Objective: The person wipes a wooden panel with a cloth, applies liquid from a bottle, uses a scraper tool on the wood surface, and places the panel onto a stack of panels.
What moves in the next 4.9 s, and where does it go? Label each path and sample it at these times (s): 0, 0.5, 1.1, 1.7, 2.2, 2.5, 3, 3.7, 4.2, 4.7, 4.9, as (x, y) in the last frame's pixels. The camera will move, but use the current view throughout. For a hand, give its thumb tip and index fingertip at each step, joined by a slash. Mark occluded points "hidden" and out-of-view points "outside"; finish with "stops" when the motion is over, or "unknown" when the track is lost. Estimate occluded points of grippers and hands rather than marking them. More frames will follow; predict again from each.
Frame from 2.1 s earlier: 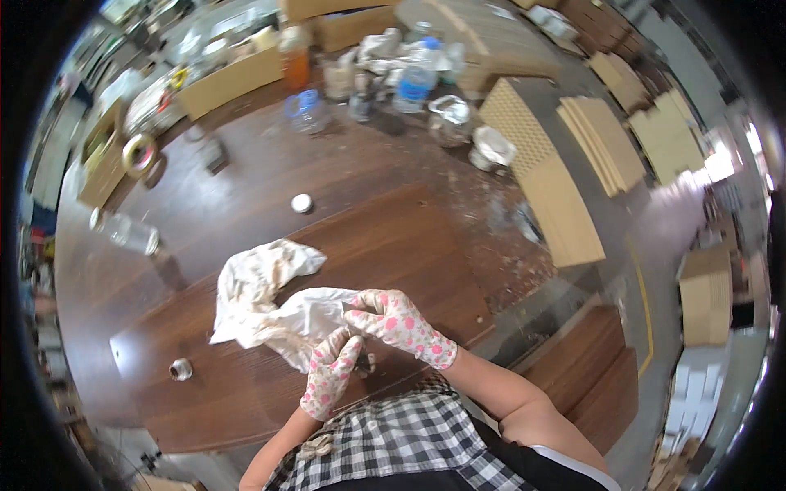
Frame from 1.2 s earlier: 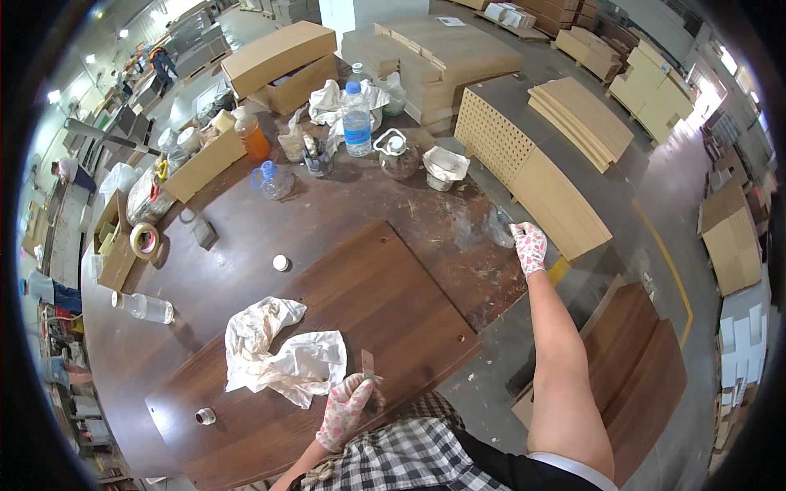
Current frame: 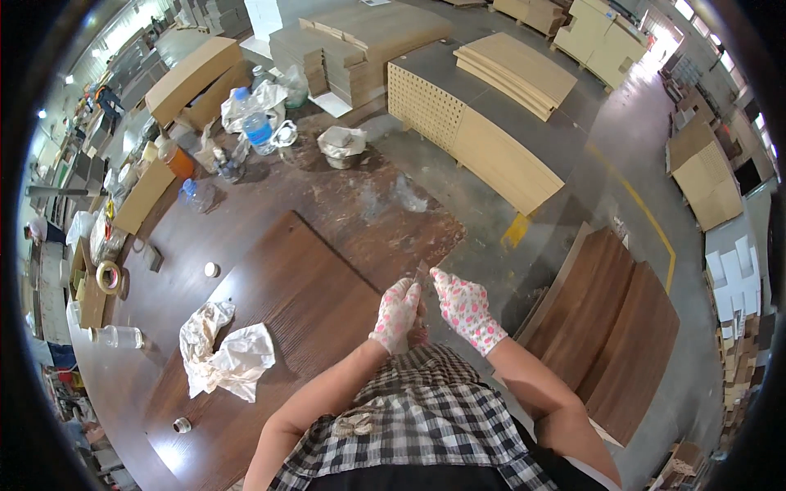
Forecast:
narrow metal scraper: (420, 282) (444, 239) (447, 236) (438, 217) (425, 209) (415, 204) (418, 204) (419, 222) (411, 255) (415, 278) (416, 280)
dark utility blade: (431, 273) hidden hidden hidden hidden hidden (464, 187) (432, 199) (417, 236) (420, 269) (419, 279)
left hand: (418, 284)/(422, 291) (444, 233)/(448, 239) (445, 229)/(451, 235) (438, 221)/(443, 228) (470, 239)/(469, 236) (414, 213)/(422, 221) (413, 217)/(424, 225) (413, 230)/(444, 248) (413, 261)/(432, 280) (423, 287)/(430, 307) (420, 287)/(431, 308)
right hand: (443, 290)/(437, 273) (462, 246)/(462, 242) (466, 240)/(466, 235) (464, 226)/(463, 222) (465, 216)/(464, 215) (460, 204)/(463, 208) (465, 201)/(469, 203) (428, 207)/(422, 212) (425, 246)/(429, 248) (425, 284)/(433, 285) (436, 304)/(427, 285)

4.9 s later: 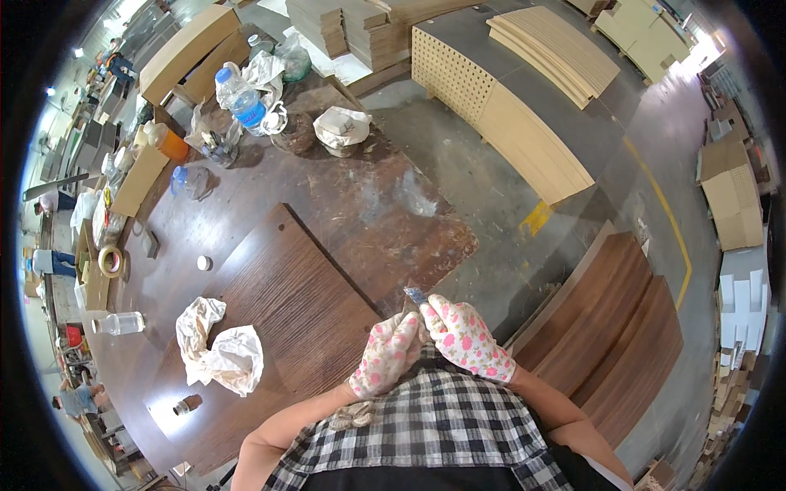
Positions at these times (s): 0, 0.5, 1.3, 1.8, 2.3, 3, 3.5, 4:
narrow metal scraper: (409, 308) (412, 304) (413, 302) (412, 297) (414, 296) (433, 280) (432, 275) (432, 271)
dark utility blade: (416, 297) (415, 306) (421, 296) (417, 297) (418, 298) (467, 250) (457, 251) (447, 251)
left hand: (413, 316)/(422, 340) (412, 315)/(419, 339) (419, 313)/(424, 331) (412, 306)/(421, 328) (418, 306)/(424, 323) (426, 292)/(434, 311) (456, 315)/(461, 306) (431, 285)/(438, 295)
right hand: (431, 327)/(425, 305) (421, 324)/(424, 317) (426, 309)/(430, 308) (425, 309)/(427, 300) (427, 313)/(432, 315) (465, 264)/(453, 266) (467, 292)/(467, 289) (452, 269)/(459, 263)

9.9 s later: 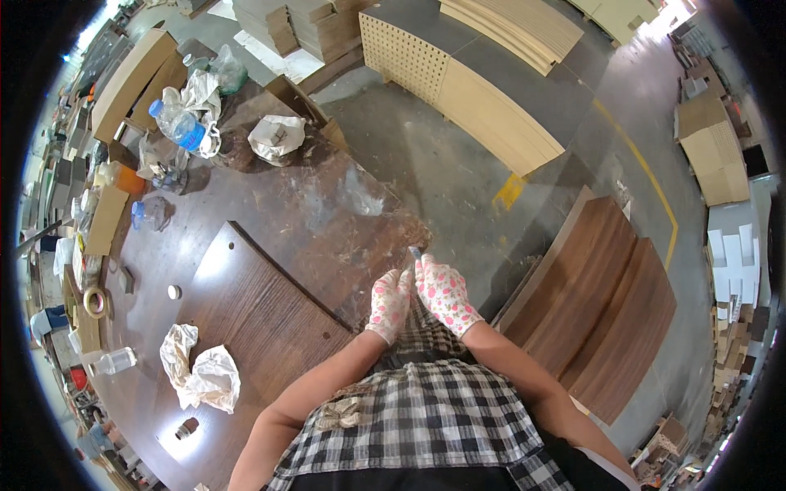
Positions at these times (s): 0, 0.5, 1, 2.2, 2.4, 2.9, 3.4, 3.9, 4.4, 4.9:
narrow metal scraper: (408, 268) (407, 267) (408, 267) (408, 263) (409, 263) (406, 264) (394, 254) (399, 258) (404, 262) (406, 264)
dark utility blade: (416, 254) (412, 254) (413, 262) (415, 263) (424, 247) (410, 260) (424, 239) (411, 251) stops
left hand: (407, 270)/(411, 280) (408, 271)/(411, 281) (407, 271)/(410, 281) (408, 271)/(412, 282) (410, 271)/(414, 281) (407, 269)/(412, 279) (409, 285)/(391, 270) (415, 270)/(414, 286) stops
right hand: (419, 264)/(426, 268) (417, 266)/(425, 270) (417, 271)/(426, 275) (422, 266)/(430, 270) (426, 260)/(433, 264) (419, 270)/(426, 271) (430, 247)/(437, 251) (419, 258)/(426, 262) stops

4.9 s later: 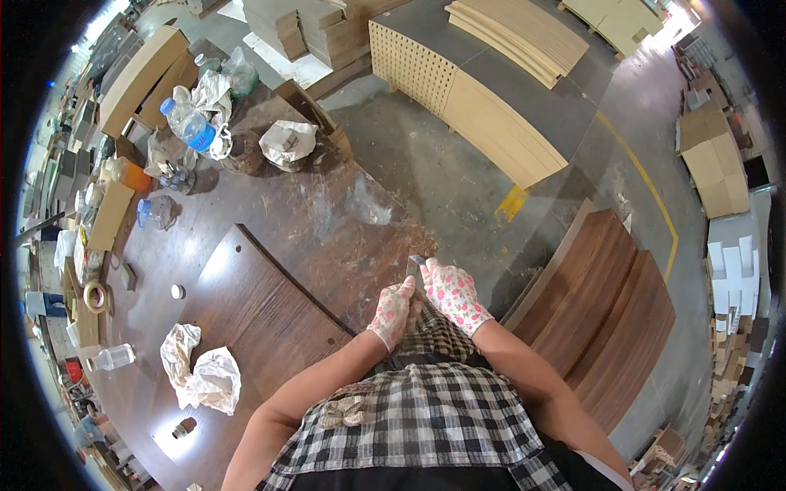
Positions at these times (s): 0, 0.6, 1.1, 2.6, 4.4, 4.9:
narrow metal scraper: (411, 273) (412, 269) hidden (178, 181) hidden hidden
dark utility blade: (419, 260) (418, 270) (461, 238) (410, 292) (387, 201) (208, 197)
left hand: (409, 276)/(420, 298) (412, 276)/(423, 296) (388, 279)/(383, 251) (179, 177)/(185, 176) unknown
right hand: (424, 269)/(432, 273) (422, 275)/(431, 278) (462, 244)/(457, 258) (409, 302)/(408, 312) (391, 210)/(395, 199) (213, 205)/(213, 194)

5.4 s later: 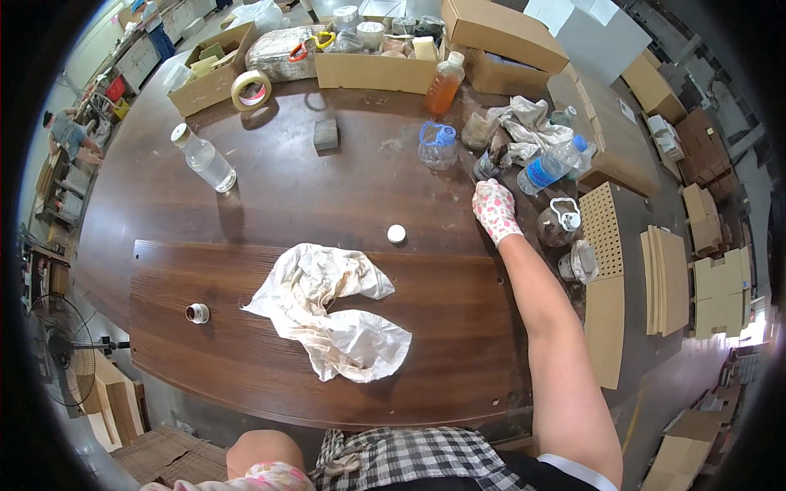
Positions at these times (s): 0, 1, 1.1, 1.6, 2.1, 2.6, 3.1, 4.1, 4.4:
white jar cap: (397, 233) (397, 233) (396, 230) (378, 216) (286, 275) (204, 333) (228, 321) (237, 288) (287, 221)
small white jar: (198, 313) (198, 313) (198, 313) (198, 313) (198, 318) (192, 337) (220, 318) (225, 287) (276, 216)
right hand: (475, 193)/(477, 193) (410, 229)/(406, 206) (398, 230)/(395, 211) (369, 219)/(373, 204) (213, 319)/(203, 305) (217, 335)/(199, 318) (253, 311)/(260, 310) (248, 274)/(256, 281) (291, 206)/(301, 212)

